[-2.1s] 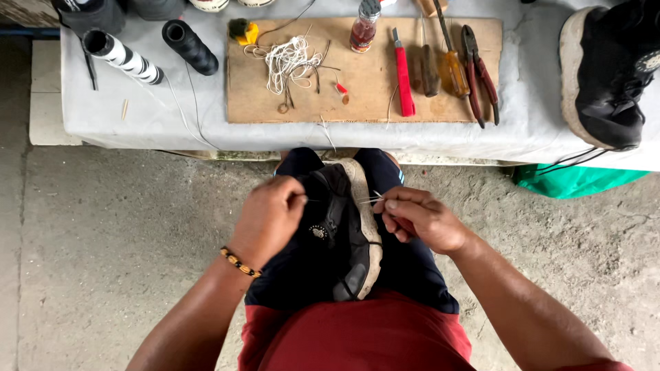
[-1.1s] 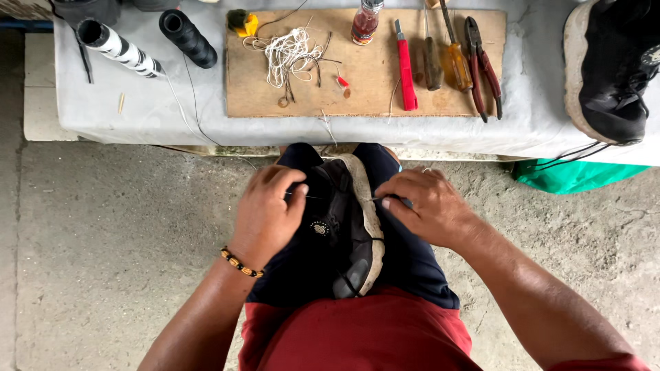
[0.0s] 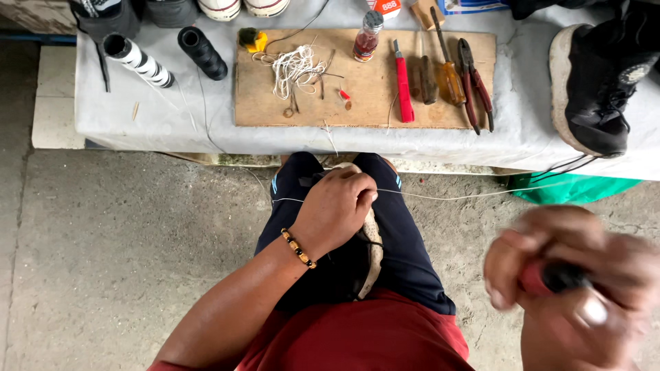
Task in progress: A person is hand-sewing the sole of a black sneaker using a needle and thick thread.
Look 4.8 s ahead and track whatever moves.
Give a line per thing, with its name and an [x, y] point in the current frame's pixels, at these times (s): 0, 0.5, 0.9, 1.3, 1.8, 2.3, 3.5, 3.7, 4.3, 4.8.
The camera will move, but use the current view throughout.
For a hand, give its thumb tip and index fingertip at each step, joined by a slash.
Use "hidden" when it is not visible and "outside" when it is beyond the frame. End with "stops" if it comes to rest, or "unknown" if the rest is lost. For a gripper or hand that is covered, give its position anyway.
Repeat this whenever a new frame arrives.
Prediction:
black sneaker with white sole: [353, 245] [348, 231] [347, 232] [349, 231] [348, 232] [350, 233] [352, 233] [353, 234] [353, 227] [349, 233]
stitching awl with red and black handle: [557, 276] [397, 208] [416, 219] [381, 211] [381, 212] [428, 193] [371, 215] [371, 215] [367, 208] [373, 212]
white sewing thread: [423, 197] [373, 205] [373, 210] [312, 209] [371, 210] [379, 191] [279, 215] [279, 215] [294, 208] [307, 201]
left hand: [369, 192]/[368, 198] [304, 209]/[306, 182] [302, 206]/[298, 200] [305, 200]/[293, 219] [309, 211]/[291, 209] [339, 202]/[332, 202] [346, 232]/[343, 226] [345, 234]/[343, 230] [348, 221]/[334, 221] [290, 200]/[290, 197]
right hand: [569, 292]/[520, 245] [381, 214]/[377, 191] [408, 199]/[399, 216] [356, 214]/[380, 210] [355, 219]/[377, 216] [415, 193]/[413, 184] [378, 215]/[375, 218] [371, 217]/[368, 217] [369, 216]/[368, 209] [375, 210]/[368, 202]

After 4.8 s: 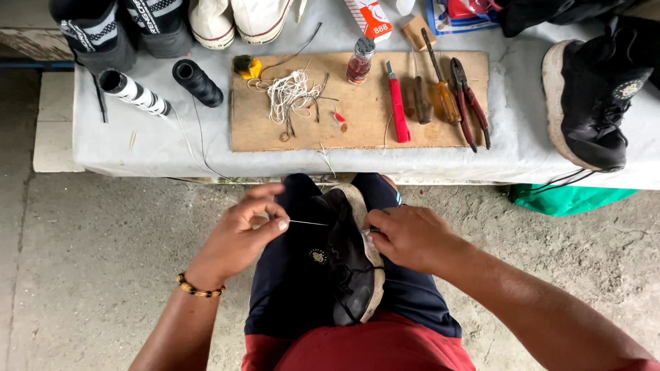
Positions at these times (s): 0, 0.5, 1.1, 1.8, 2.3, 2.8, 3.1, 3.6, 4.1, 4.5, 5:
black sneaker with white sole: [349, 254] [352, 254] [352, 251] [349, 252] [349, 252] [351, 269] [347, 283] [347, 283] [344, 257] [345, 257] [348, 253]
stitching awl with red and black handle: [372, 231] [372, 232] [394, 222] [386, 233] [379, 225] [413, 243] [433, 298] [398, 231] [388, 238] stops
white sewing thread: [305, 223] [286, 207] [379, 217] [301, 219] [369, 226] [385, 230] [381, 247] [394, 212] [367, 238] stops
left hand: [288, 223]/[288, 220] [331, 234]/[345, 228] [334, 223]/[338, 218] [261, 210]/[249, 218] [289, 213]/[283, 201] [367, 237]/[370, 222] [355, 198]/[361, 196] [384, 209]/[400, 181] [303, 230]/[302, 223] [310, 235]/[313, 232] [284, 217]/[267, 227]
right hand: [374, 230]/[367, 221] [368, 230]/[369, 224] [368, 234]/[398, 217] [380, 234]/[371, 225] [383, 227]/[381, 221] [412, 249]/[389, 249] [410, 326]/[398, 280] [370, 229]/[372, 240] [365, 247]/[390, 239] stops

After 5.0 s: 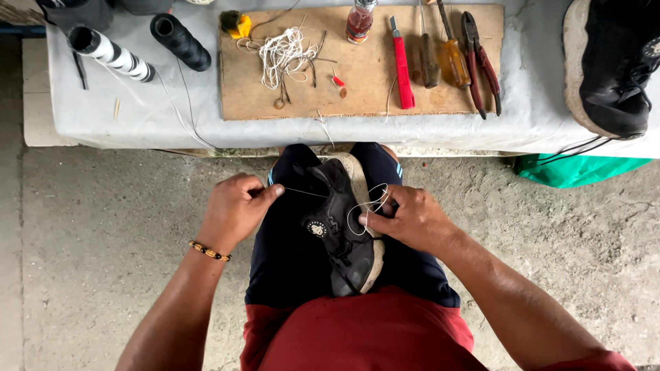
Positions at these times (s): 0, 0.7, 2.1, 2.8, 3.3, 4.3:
black sneaker with white sole: [346, 226] [351, 230] [351, 222] [351, 228] [350, 228] [347, 251]
stitching awl with red and black handle: [387, 207] [418, 229] [367, 212] hidden hidden [360, 213]
white sewing thread: [367, 211] [385, 206] [287, 182] stops
left hand: [280, 190]/[263, 200] [353, 224]/[352, 210] [348, 227]/[347, 224] [346, 226]/[347, 219] [346, 224]/[348, 216] [345, 224]/[338, 215]
right hand: [364, 221]/[388, 214] [416, 234]/[403, 229] [373, 217]/[375, 215] [365, 215]/[361, 207] [366, 222]/[365, 210] [359, 221]/[357, 211]

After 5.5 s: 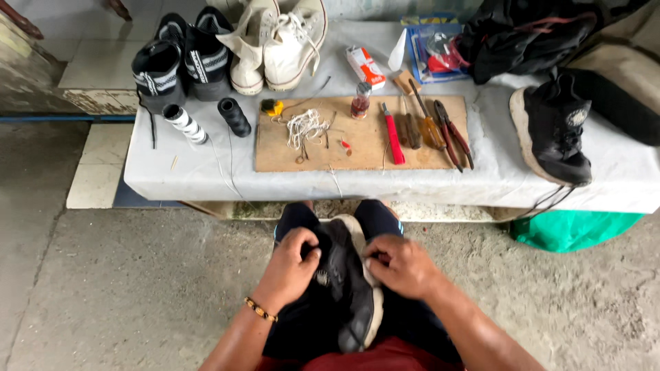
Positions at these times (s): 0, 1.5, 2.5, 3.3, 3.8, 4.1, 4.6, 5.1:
stitching awl with red and black handle: [377, 257] [376, 249] [393, 250] [391, 260] [404, 252] [407, 257] [401, 249] [395, 254]
white sewing thread: hidden [284, 239] [376, 239] [379, 242] [376, 242] [376, 246] [378, 251] [373, 241]
left hand: [315, 251]/[313, 247] [335, 258]/[345, 255] [338, 261]/[329, 263] [303, 240]/[302, 241] [324, 236]/[325, 215] [325, 236]/[326, 217] [328, 238]/[328, 219] [331, 246]/[341, 228]
right hand: [372, 263]/[366, 257] [375, 250]/[372, 250] [388, 241]/[385, 250] [374, 271]/[379, 259] [393, 252]/[389, 234] [390, 257]/[386, 250] [390, 254]/[387, 264] [386, 244]/[380, 245]

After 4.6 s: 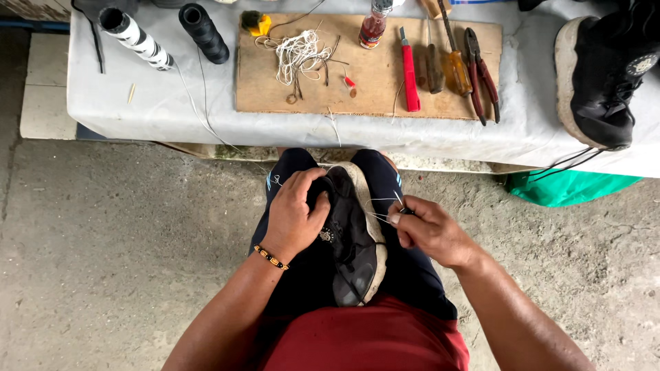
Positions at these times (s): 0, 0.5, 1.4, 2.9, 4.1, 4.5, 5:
stitching awl with red and black handle: [406, 211] [398, 216] [422, 207] hidden [441, 215] [419, 222] [401, 220]
white sewing thread: [379, 212] [376, 200] [381, 199] [372, 183] [382, 208] stops
left hand: [324, 194]/[325, 172] [326, 202]/[338, 182] [327, 208]/[331, 192] [329, 205]/[334, 190] [327, 207]/[332, 189] [320, 199]/[327, 173] [330, 200]/[339, 184]
right hand: [392, 216]/[389, 226] [390, 204]/[382, 205] [412, 204]/[407, 186] [389, 226]/[376, 203] [422, 225]/[431, 198] [409, 226]/[394, 186] [389, 226]/[391, 211]

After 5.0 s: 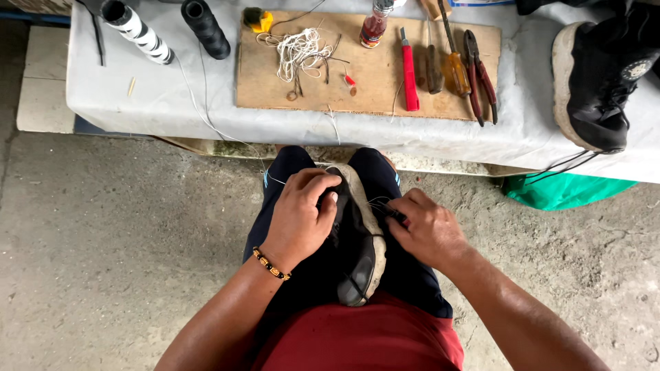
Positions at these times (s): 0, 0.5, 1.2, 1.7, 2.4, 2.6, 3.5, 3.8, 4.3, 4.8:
black sneaker with white sole: [356, 235] [355, 235] [358, 236] [362, 238] [391, 261] [383, 254] [383, 254] [383, 254] [356, 237] [353, 237]
stitching awl with red and black handle: [399, 217] [422, 197] [379, 206] [397, 203] [433, 225] [480, 207] [541, 177] [457, 187] [386, 210] [384, 201]
white sewing thread: [378, 203] [384, 204] [369, 200] [371, 201] [383, 220] [407, 204] [385, 207] [378, 204] [359, 180] [359, 176]
left hand: [330, 196]/[339, 180] [334, 198]/[340, 186] [334, 199]/[338, 186] [332, 201]/[336, 189] [384, 213]/[381, 213] [397, 196]/[401, 195] [354, 162]/[359, 158] [336, 171]/[340, 152] [313, 204]/[315, 198] [322, 207]/[318, 191]
right hand: [387, 224]/[390, 209] [406, 204]/[398, 189] [377, 208]/[372, 196] [385, 202]/[383, 200] [403, 242]/[396, 244] [446, 215]/[431, 206] [521, 163]/[534, 116] [433, 173]/[430, 159] [369, 213]/[368, 200] [370, 198]/[369, 197]

